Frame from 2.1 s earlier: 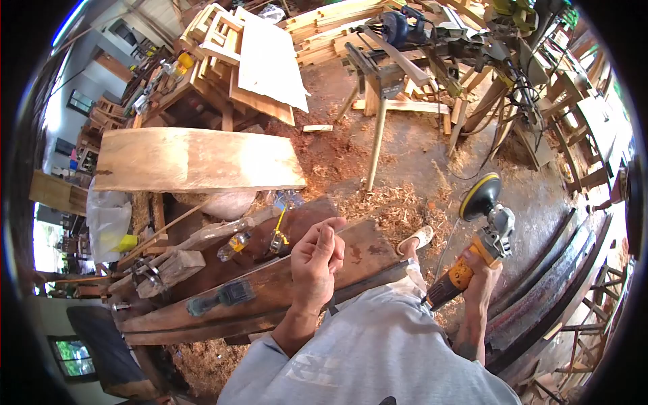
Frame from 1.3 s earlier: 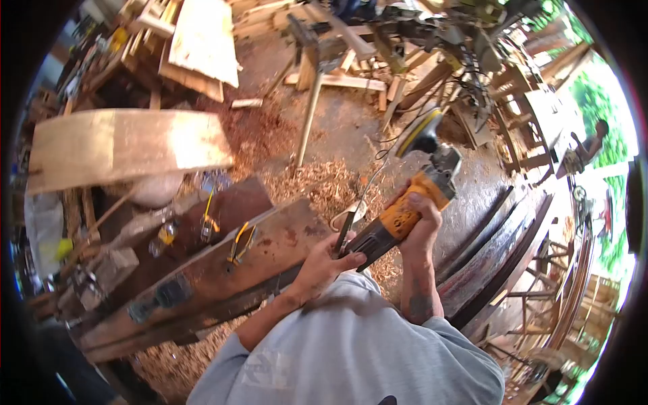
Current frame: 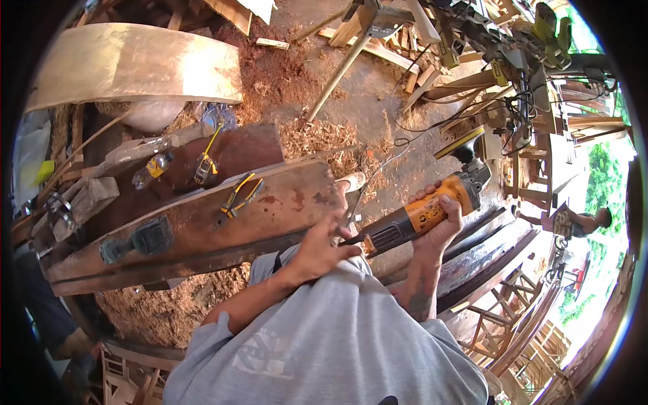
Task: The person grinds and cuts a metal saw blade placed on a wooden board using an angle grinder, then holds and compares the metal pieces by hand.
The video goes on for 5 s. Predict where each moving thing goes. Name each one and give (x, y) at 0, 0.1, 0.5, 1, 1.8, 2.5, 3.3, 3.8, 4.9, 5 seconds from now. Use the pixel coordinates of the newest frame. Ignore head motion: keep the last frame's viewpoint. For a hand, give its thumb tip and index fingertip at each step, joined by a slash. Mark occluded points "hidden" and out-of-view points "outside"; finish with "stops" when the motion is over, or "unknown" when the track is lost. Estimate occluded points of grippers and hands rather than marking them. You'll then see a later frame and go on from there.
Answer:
yellow and black angle grinder: (433, 208) (435, 211) (388, 199) (388, 176) (384, 203) (364, 195) stops
short flat metal blade piece: (347, 241) (335, 224) (306, 188) stops
left hand: (358, 251)/(351, 215) (330, 232)/(317, 204) (296, 193)/(291, 182) (295, 191)/(285, 190) stops
right hand: (444, 199)/(438, 181) (440, 204)/(440, 190) (372, 209)/(378, 208) (374, 179)/(380, 169) (380, 219)/(390, 201) (356, 212)/(369, 192) (355, 209)/(367, 191) (356, 209)/(368, 192) (359, 212)/(373, 196) (358, 212)/(371, 196)

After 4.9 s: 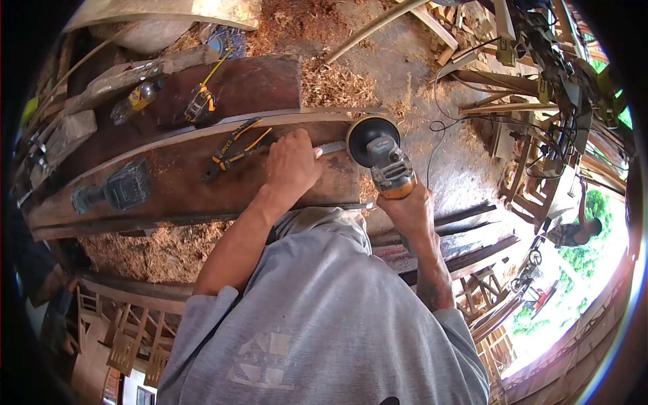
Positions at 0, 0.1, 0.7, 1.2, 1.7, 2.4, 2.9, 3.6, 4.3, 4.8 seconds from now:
yellow and black angle grinder: (393, 176) (391, 176) (407, 178) (390, 177) (388, 177) (397, 180) (391, 175) (413, 175) (391, 177) (389, 177)
right hand: (381, 196)/(399, 180) (380, 196)/(398, 180) (393, 196)/(407, 188) (379, 196)/(396, 180) (379, 196)/(396, 179) (385, 198)/(400, 184) (380, 194)/(398, 177) (397, 194)/(413, 185) (381, 194)/(398, 180) (378, 195)/(396, 179)

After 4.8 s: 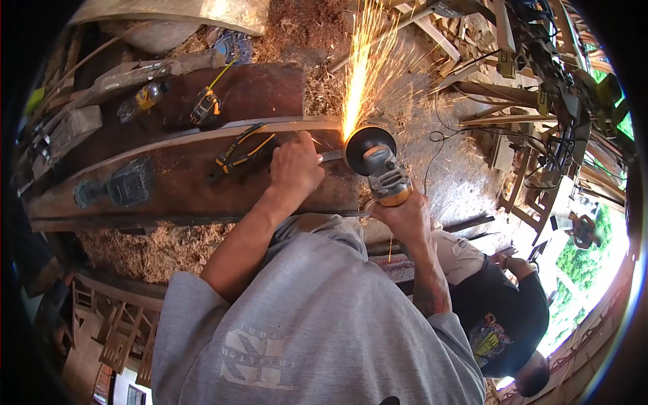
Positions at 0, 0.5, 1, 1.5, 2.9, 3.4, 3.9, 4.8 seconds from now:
yellow and black angle grinder: (388, 185) (436, 186) (441, 217) (451, 234) (477, 274) (496, 256) (513, 238) (509, 215)
short flat metal blade piece: (326, 156) (332, 155) (362, 189) (374, 238) (306, 176) (306, 176) (323, 168) (391, 218)
left hand: (315, 160)/(305, 147) (315, 158)/(305, 154) (340, 206)/(334, 185) (357, 271)/(355, 241) (424, 289)/(426, 260) (363, 202)/(361, 190) (313, 181)/(309, 179) (388, 218)/(387, 213)
right hand: (376, 203)/(394, 188) (417, 200)/(429, 199) (424, 229)/(430, 222) (434, 247)/(439, 242) (484, 273)/(491, 253) (508, 257)/(505, 233) (524, 239)/(518, 215) (518, 213)/(508, 189)

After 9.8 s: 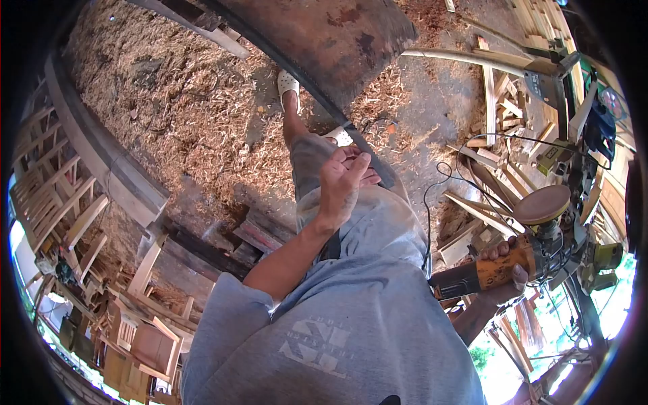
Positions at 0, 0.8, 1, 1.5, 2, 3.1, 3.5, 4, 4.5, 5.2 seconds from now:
yellow and black angle grinder: (502, 268) (502, 268) (502, 269) (504, 269) (505, 273) (512, 298) (523, 322) (525, 335) (515, 328) (511, 340)
short flat metal blade piece: (369, 155) (370, 155) (369, 155) (370, 153) (369, 153) (378, 163) (415, 174) (380, 126) (367, 163) (394, 159)
left hand: (366, 154)/(365, 153) (366, 153)/(365, 151) (366, 151)/(366, 152) (365, 150)/(365, 150) (365, 151)/(363, 150) (371, 154)/(368, 154) (407, 169)/(410, 162) (378, 125)/(375, 122) (358, 158)/(357, 155) (389, 160)/(384, 155)
right hand: (516, 271)/(513, 235) (518, 268)/(515, 234) (519, 269)/(516, 234) (519, 268)/(516, 234) (520, 271)/(518, 235) (515, 293)/(516, 259) (510, 306)/(514, 273) (499, 316)/(505, 281) (500, 309)/(503, 275) (496, 318)/(502, 285)

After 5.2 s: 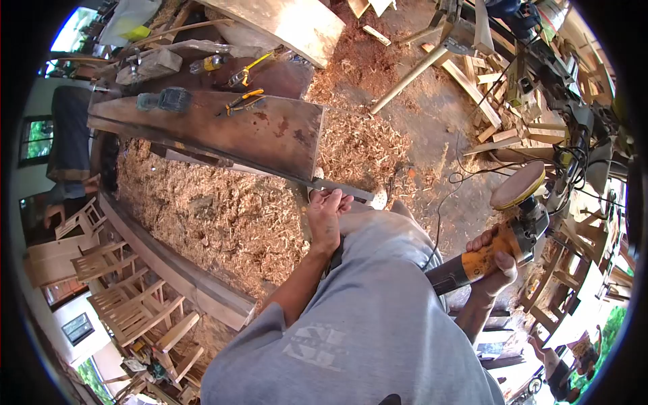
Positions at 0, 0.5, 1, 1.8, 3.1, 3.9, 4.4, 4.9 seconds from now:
yellow and black angle grinder: (488, 258) (471, 267) (387, 255) (325, 85) (221, 74) (211, 80) stops
short flat metal blade piece: (343, 189) (298, 122) (265, 105) (187, 120) (182, 200) (197, 187) (151, 205) (103, 230)
left hand: (338, 191)/(337, 191) (292, 124)/(293, 124) (253, 108)/(256, 107) (185, 117)/(191, 107) (176, 201)/(181, 195) (187, 184)/(189, 183) (152, 198)/(161, 198) (100, 233)/(104, 231)
right hand: (500, 257)/(495, 224) (483, 268)/(481, 236) (391, 254)/(409, 216) (303, 109)/(316, 95) (224, 85)/(224, 76) (209, 154)/(189, 145) (151, 212)/(142, 209) (105, 230)/(104, 228)

